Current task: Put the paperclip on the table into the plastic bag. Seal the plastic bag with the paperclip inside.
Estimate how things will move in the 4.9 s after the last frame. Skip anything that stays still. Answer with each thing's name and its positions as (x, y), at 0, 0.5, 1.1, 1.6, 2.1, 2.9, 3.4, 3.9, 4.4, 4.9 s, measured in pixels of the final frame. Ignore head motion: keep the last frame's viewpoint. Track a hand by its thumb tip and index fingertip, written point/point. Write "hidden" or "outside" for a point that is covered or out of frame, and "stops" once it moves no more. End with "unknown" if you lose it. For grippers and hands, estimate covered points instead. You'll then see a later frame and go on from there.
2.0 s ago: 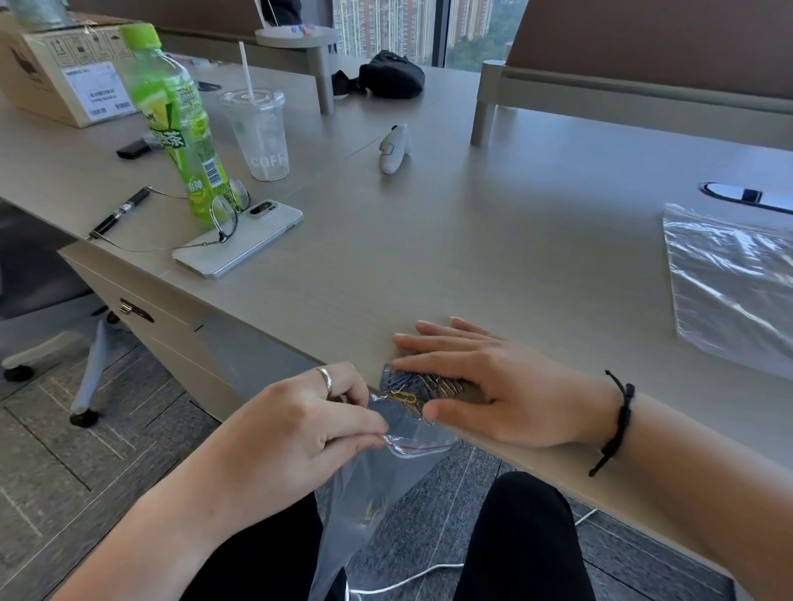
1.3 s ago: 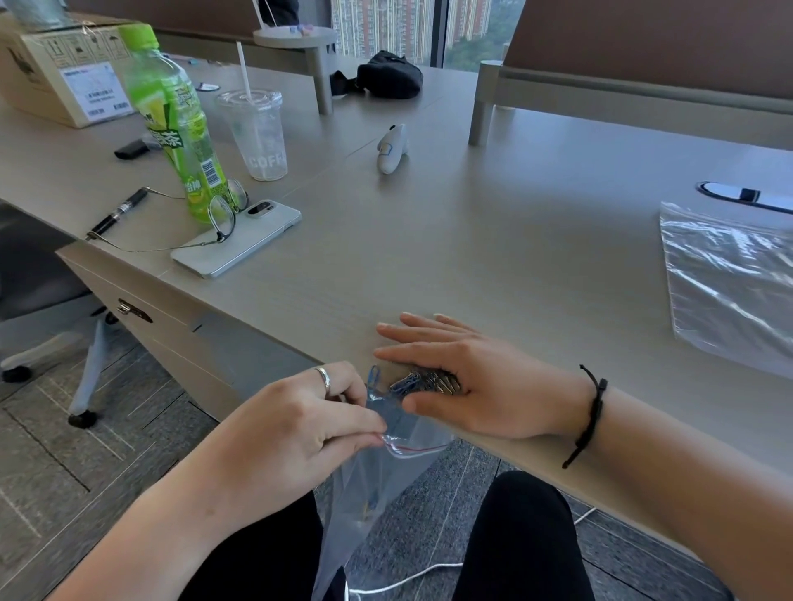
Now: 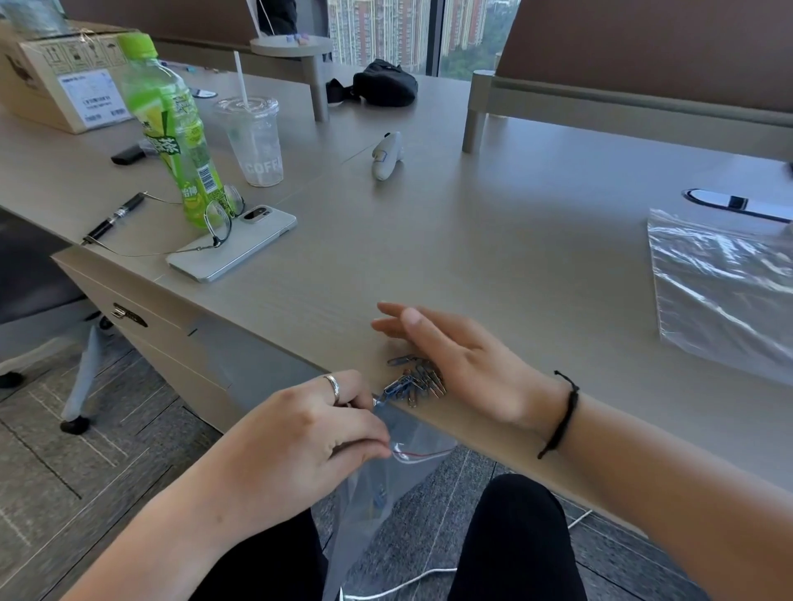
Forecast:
pile of colored paperclips: (415, 380) (404, 394) (401, 407) hidden hidden hidden hidden hidden (615, 369) (596, 364)
clear zip bag with red seal: (380, 483) (371, 482) (371, 486) (369, 486) (376, 485) outside hidden hidden (597, 287) (608, 264)
left hand: (393, 446)/(390, 453) (388, 442)/(386, 449) (389, 442)/(387, 449) (388, 439)/(386, 446) (391, 442)/(389, 449) (283, 462)/(276, 476) (259, 423)/(221, 386) outside (522, 172)/(514, 144) (570, 305)/(568, 264)
right hand: (399, 314)/(377, 308) (403, 278)/(342, 316) (390, 284)/(335, 330) (412, 292)/(354, 331) (433, 280)/(375, 316) (421, 499)/(407, 493) unknown

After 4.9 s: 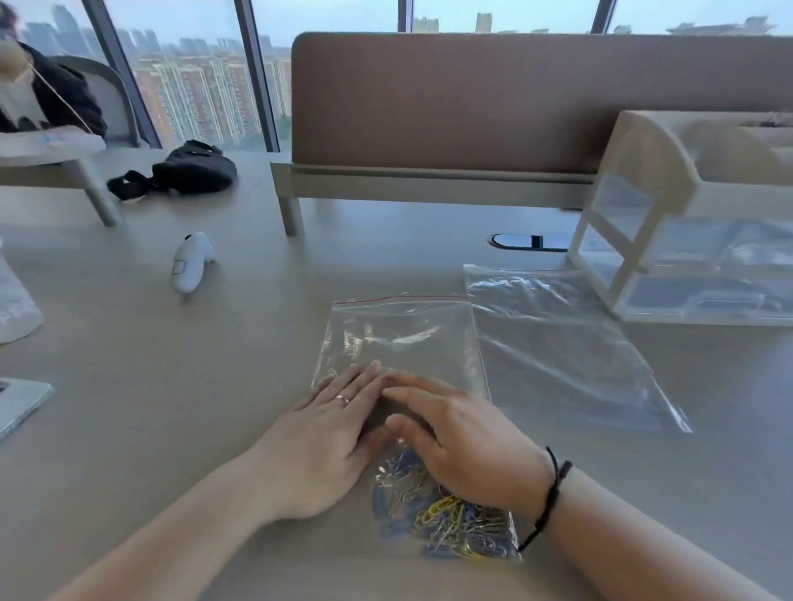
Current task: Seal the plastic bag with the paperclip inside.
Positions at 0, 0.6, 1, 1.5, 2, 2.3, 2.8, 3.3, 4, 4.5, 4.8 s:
left hand: (393, 424)/(391, 362) (334, 448)/(339, 376) (363, 513)/(352, 413) (378, 354)/(378, 327) (380, 375)/(365, 323) (370, 346)/(366, 316) (393, 352)/(383, 314) (386, 351)/(383, 311) (379, 335)/(383, 309) (384, 339)/(389, 311) (385, 341)/(390, 313)
right hand: (389, 417)/(377, 383) (343, 467)/(343, 397) (387, 524)/(364, 421) (380, 356)/(376, 364) (365, 368)/(381, 330) (368, 370)/(386, 328) (368, 368)/(393, 324) (357, 325)/(376, 337) (356, 335)/(380, 343) (355, 335)/(378, 338) (356, 335)/(381, 335)

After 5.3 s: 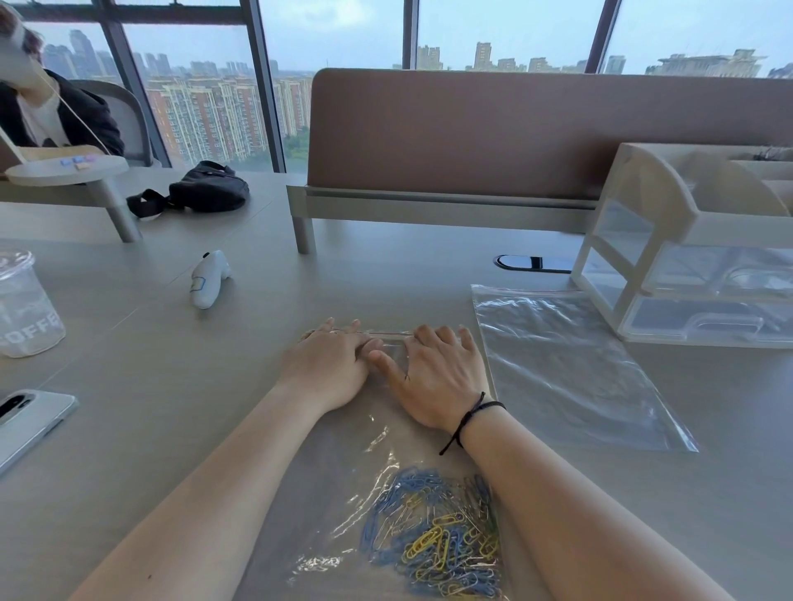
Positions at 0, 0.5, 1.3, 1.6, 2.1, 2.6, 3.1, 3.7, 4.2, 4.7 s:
pile of colored paperclips: (432, 533) (432, 533) (432, 533) (432, 533) (432, 533) (432, 533) (432, 533) (421, 487) (413, 494) (445, 515)
clear zip bag with red seal: (384, 451) (384, 451) (384, 451) (384, 451) (384, 451) (380, 447) (378, 438) (370, 457) (375, 483) (367, 455)
left hand: (375, 341)/(375, 332) (342, 333)/(342, 338) (333, 339)/(334, 349) (404, 357)/(406, 323) (423, 368)/(413, 334) (366, 346)/(347, 321) (338, 331)/(350, 326) (304, 408)/(327, 383) (358, 530)/(347, 483) (431, 514)/(450, 461)
right hand: (374, 351)/(407, 352) (384, 345)/(421, 359) (420, 340)/(458, 369) (422, 341)/(456, 359) (429, 347)/(453, 355) (427, 351)/(444, 336) (441, 332)/(442, 334) (422, 426)/(407, 407) (444, 467)/(471, 488) (441, 453)/(465, 486)

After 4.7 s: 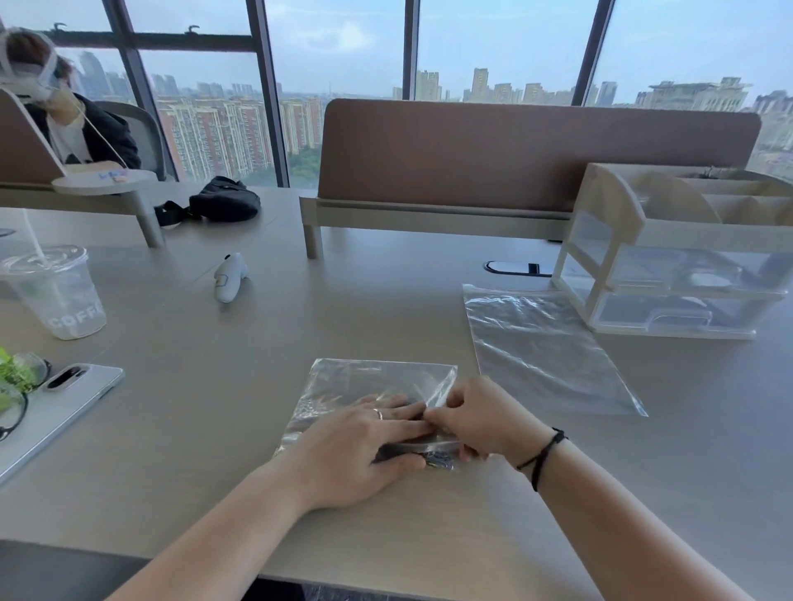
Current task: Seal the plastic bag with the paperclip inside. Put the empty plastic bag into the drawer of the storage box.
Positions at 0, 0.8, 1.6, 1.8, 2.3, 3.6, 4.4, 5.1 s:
pile of colored paperclips: (434, 454) hidden (361, 321) stops
clear zip bag with red seal: (372, 406) (353, 335) (324, 321) stops
empty clear zip bag: (541, 348) (541, 348) (541, 348) (541, 348) (531, 346) (514, 339) (504, 331) (501, 375)
left hand: (422, 453)/(439, 417) (408, 347)/(409, 327) (401, 347)/(390, 316) (421, 353)/(407, 319) (501, 393)/(501, 394) (457, 364)/(481, 350) (455, 345)/(449, 351) (431, 319)/(439, 333)
right hand: (432, 412)/(451, 438) (421, 335)/(415, 330) (537, 345)/(540, 340) (570, 357)/(582, 349) (551, 363)/(563, 348) (524, 414)/(515, 347) (558, 369)/(559, 369) (551, 323)/(544, 334)

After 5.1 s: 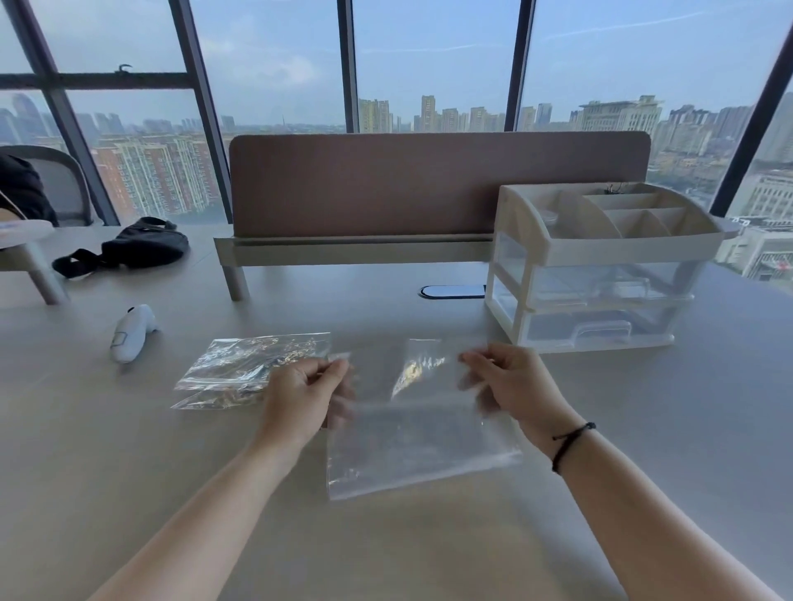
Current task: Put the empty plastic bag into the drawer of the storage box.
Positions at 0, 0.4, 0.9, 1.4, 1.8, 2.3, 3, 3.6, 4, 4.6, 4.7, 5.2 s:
empty clear zip bag: (419, 419) (418, 451) (419, 449) (422, 448) (423, 452) (494, 441) (540, 408) (614, 339) (635, 341) (635, 359) (636, 360) (645, 364)
clear plastic drawer: (601, 327) (601, 327) (601, 327) (601, 327) (601, 327) (601, 327) (623, 341) (674, 386) (686, 386) (695, 383) stops
left hand: (341, 365)/(350, 379) (343, 399)/(347, 405) (354, 400)/(347, 386) (374, 413)/(362, 369) (375, 414)/(373, 371) (453, 389)/(459, 372) (493, 362)/(497, 343) (548, 299)/(542, 281) (585, 294)/(597, 298) (575, 339)/(571, 343) (573, 343)/(570, 347) (567, 329)/(570, 337)
right hand: (467, 356)/(462, 368) (458, 386)/(453, 377) (475, 401)/(468, 380) (478, 401)/(470, 380) (481, 405)/(471, 385) (618, 334)/(590, 344) (660, 332)/(621, 346) (695, 371)/(669, 381) (708, 371)/(675, 388) (702, 369)/(676, 383) (695, 371)/(678, 385) (683, 377)/(677, 387)

